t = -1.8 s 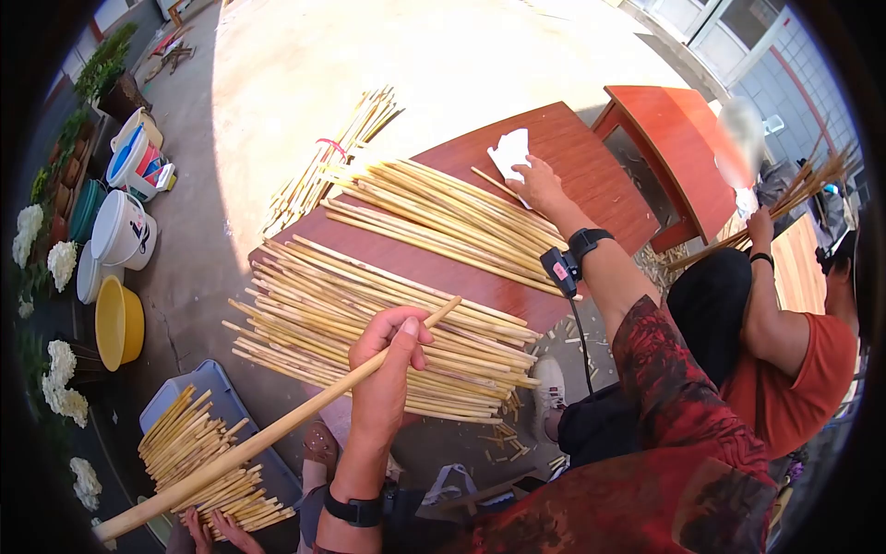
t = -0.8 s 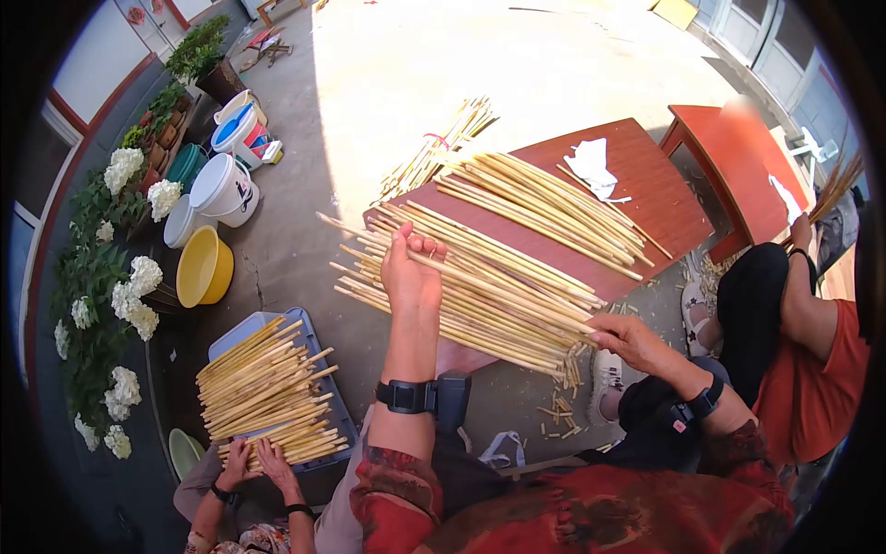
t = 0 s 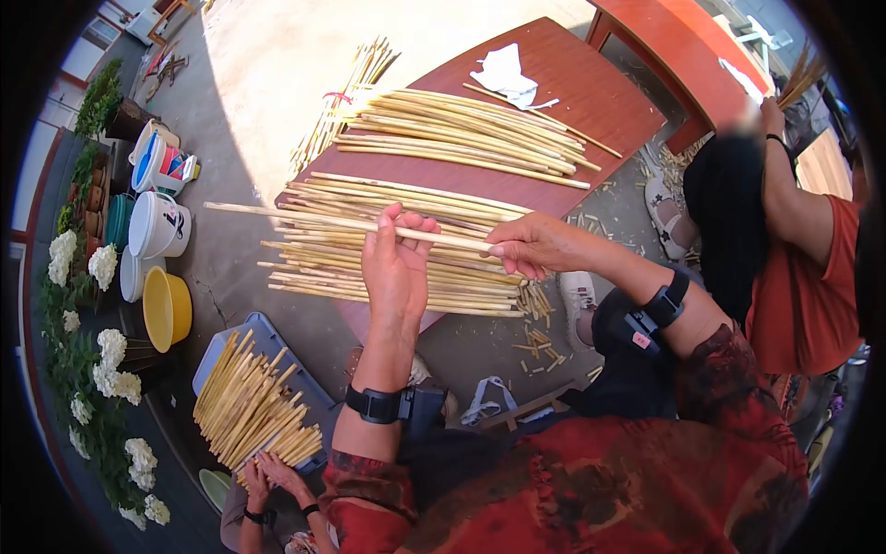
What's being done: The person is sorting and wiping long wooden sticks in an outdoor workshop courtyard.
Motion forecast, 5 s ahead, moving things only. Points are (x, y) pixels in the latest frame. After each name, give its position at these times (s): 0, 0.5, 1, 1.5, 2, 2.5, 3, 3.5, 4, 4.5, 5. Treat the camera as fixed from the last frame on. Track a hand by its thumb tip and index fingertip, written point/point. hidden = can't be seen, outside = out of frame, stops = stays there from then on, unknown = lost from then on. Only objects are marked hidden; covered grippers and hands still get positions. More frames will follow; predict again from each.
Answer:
long pale wooden stick: (360, 224) (355, 234) (360, 239) (404, 222) (403, 198) (395, 196) (387, 182) (402, 186) (403, 182) hidden hidden
left hand: (386, 218)/(403, 207) (381, 226)/(393, 228) (251, 251)/(263, 238) (358, 264)/(369, 248) (429, 300)/(423, 287) (439, 300)/(431, 285) (435, 295)/(427, 281) (439, 296)/(429, 285) (438, 295)/(430, 281) (437, 289)/(430, 275) (435, 282)/(429, 266)
right hand: (488, 249)/(482, 261) (469, 269)/(460, 272) (533, 232)/(533, 222) (536, 230)/(534, 222) (513, 211)/(509, 210) (504, 195)/(500, 193) (501, 190)/(500, 187) (509, 205)/(497, 200) (512, 212)/(496, 207) (530, 182)/(525, 177) (526, 188)/(525, 186)

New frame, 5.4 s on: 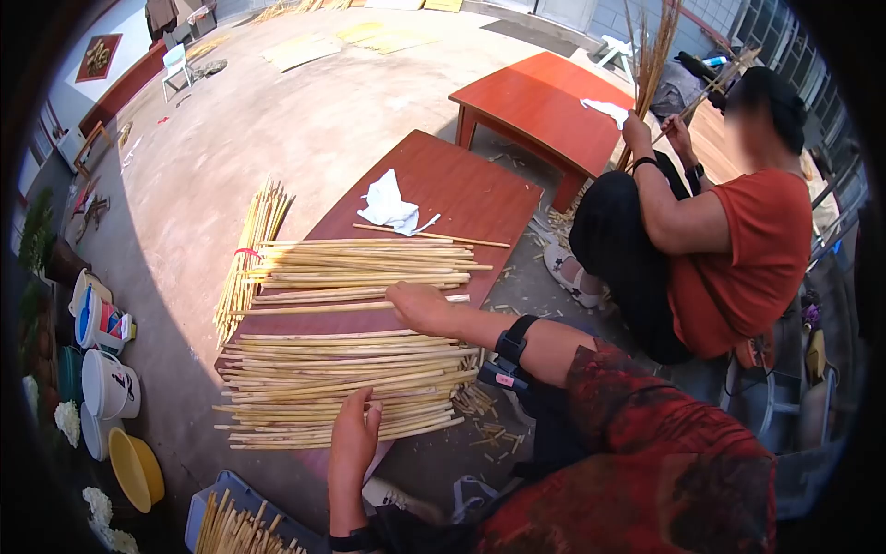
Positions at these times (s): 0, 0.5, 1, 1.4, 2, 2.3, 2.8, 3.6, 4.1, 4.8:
long pale wooden stick: (349, 307) (276, 407) (280, 433) (301, 406) (329, 427) (329, 424) (303, 410) (299, 416) (329, 410) (319, 408)
left hand: (377, 403)/(368, 387) (308, 398)/(324, 384) (240, 423)/(250, 405) (322, 390)/(336, 375) (210, 467)/(210, 444) (224, 454)/(225, 426) (293, 411)/(293, 384) (302, 414)/(300, 391) (311, 397)/(314, 379) (277, 406)/(275, 387)
right hand: (394, 313)/(392, 306) (383, 424)/(375, 413) (413, 421)/(417, 408) (413, 412)/(411, 396) (471, 373)/(465, 363) (463, 378)/(451, 368) (422, 426)/(416, 439) (433, 417)/(428, 402) (415, 435)/(405, 442) (445, 395)/(428, 383)

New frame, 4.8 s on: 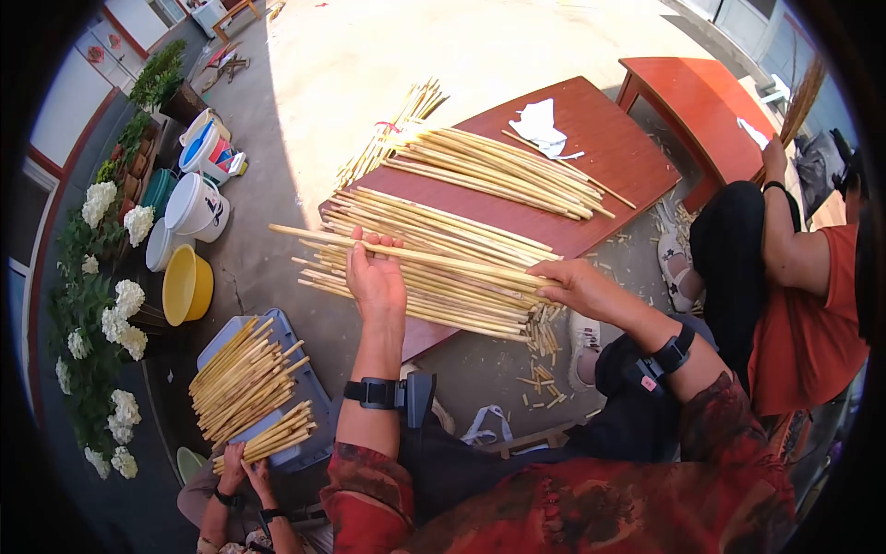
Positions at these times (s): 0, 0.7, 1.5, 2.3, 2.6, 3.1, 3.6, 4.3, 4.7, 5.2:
long pale wooden stick: (413, 256) (445, 240) (428, 234) (430, 234) (407, 232) (408, 223) (429, 232) (393, 214) (374, 263) (412, 217)
left hand: (371, 243)/(377, 227) (452, 246)/(458, 235) (446, 244)/(454, 231) (451, 246)/(462, 241) (432, 242)/(442, 232) (440, 243)/(450, 232) (457, 256)/(467, 245) (471, 254)/(473, 233) (329, 245)/(333, 230) (457, 259)/(464, 243)
right hand: (535, 290)/(525, 273) (497, 283)/(485, 288) (496, 288)/(479, 297) (496, 290)/(485, 304) (508, 271)/(498, 292) (505, 294)/(507, 295) (534, 227)/(531, 243) (500, 275)/(489, 278) (514, 319)/(517, 314) (501, 301)/(500, 291)

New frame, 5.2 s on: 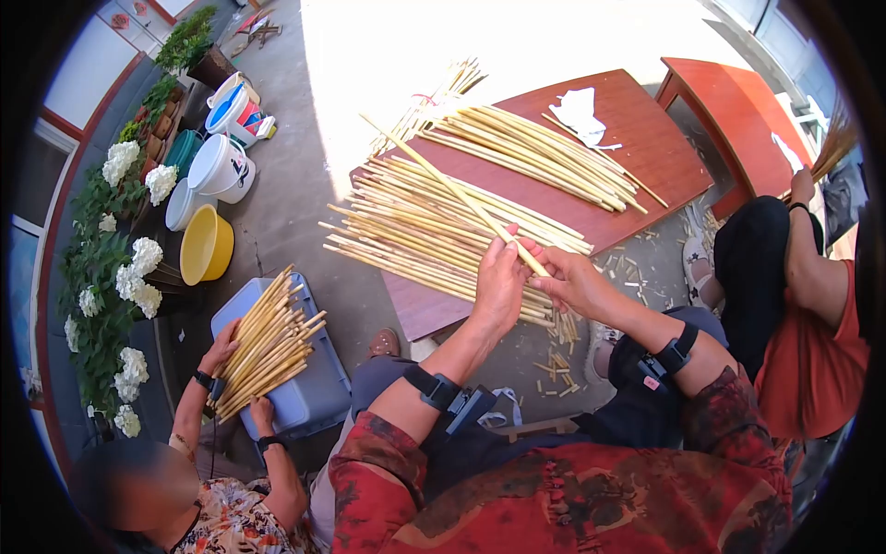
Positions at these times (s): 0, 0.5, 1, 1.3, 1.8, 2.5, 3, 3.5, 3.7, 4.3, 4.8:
long pale wooden stick: (454, 190) (437, 252) (416, 231) (444, 215) (414, 265) (423, 215) (465, 204) (466, 192) hidden hidden hidden
left hand: (496, 237)/(503, 223) (334, 220)/(341, 209) (370, 219)/(381, 199) (452, 229)/(470, 215) (323, 231)/(327, 216) (448, 227)/(459, 221) (408, 226)/(422, 219) (461, 244)/(475, 242) (451, 238)/(466, 238) (466, 225)/(480, 225) (472, 221)/(486, 220)
right hand: (535, 285)/(534, 275) (578, 291)/(577, 281) (549, 275)/(546, 280) (526, 274)/(519, 292) (548, 318)/(560, 322) (525, 283)/(534, 280) (560, 240)/(567, 234) (555, 244)/(555, 238) (569, 224)/(565, 219) (593, 179)/(587, 173) (579, 195)/(576, 196)

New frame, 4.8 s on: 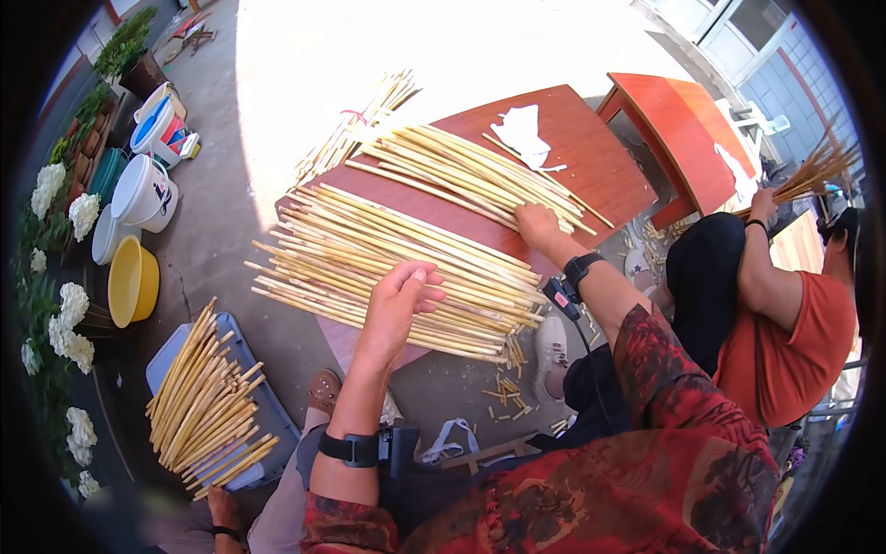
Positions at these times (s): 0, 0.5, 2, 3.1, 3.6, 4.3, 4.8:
long pale wooden stick: (450, 183) (445, 190) (361, 321) (356, 314) (348, 286) (360, 308) (375, 309)
left hand: (423, 272)/(436, 268) (430, 276)/(444, 271) (260, 280)/(279, 257) (250, 291)/(253, 271) (324, 279)/(334, 258) (279, 281)/(289, 262) (289, 282)/(297, 258)
right hand: (525, 223)/(522, 223) (532, 226)/(532, 226) (493, 351)/(489, 358) (482, 342)/(473, 325) (465, 338)/(453, 347) (487, 358)/(487, 360) (499, 363)/(508, 350)

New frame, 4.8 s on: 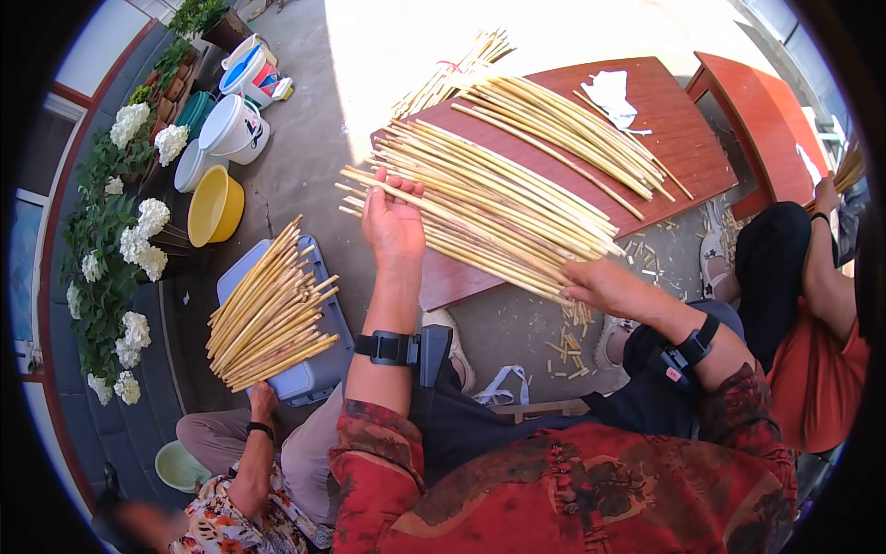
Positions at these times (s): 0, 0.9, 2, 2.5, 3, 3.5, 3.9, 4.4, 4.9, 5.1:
long pale wooden stick: (457, 220) (493, 193) (473, 177) (459, 193) (458, 184) (465, 187) (458, 167) (445, 227) (456, 177) (432, 196)
left hand: (378, 188)/(389, 170) (496, 196)/(511, 191) (502, 198)/(505, 198) (463, 184)/(466, 188) (478, 189)/(479, 188) (484, 192)/(486, 191) (514, 208)/(516, 207) (365, 185)/(381, 177) (494, 215)/(502, 199) (423, 194)/(433, 181)
right hand: (565, 293)/(576, 282) (543, 245)/(522, 261) (539, 238)/(527, 260) (549, 258)/(527, 264) (543, 254)/(521, 259) (545, 251)/(523, 260) (539, 246)/(525, 259) (557, 276)/(544, 292) (533, 251)/(522, 260) (531, 262)/(528, 257)

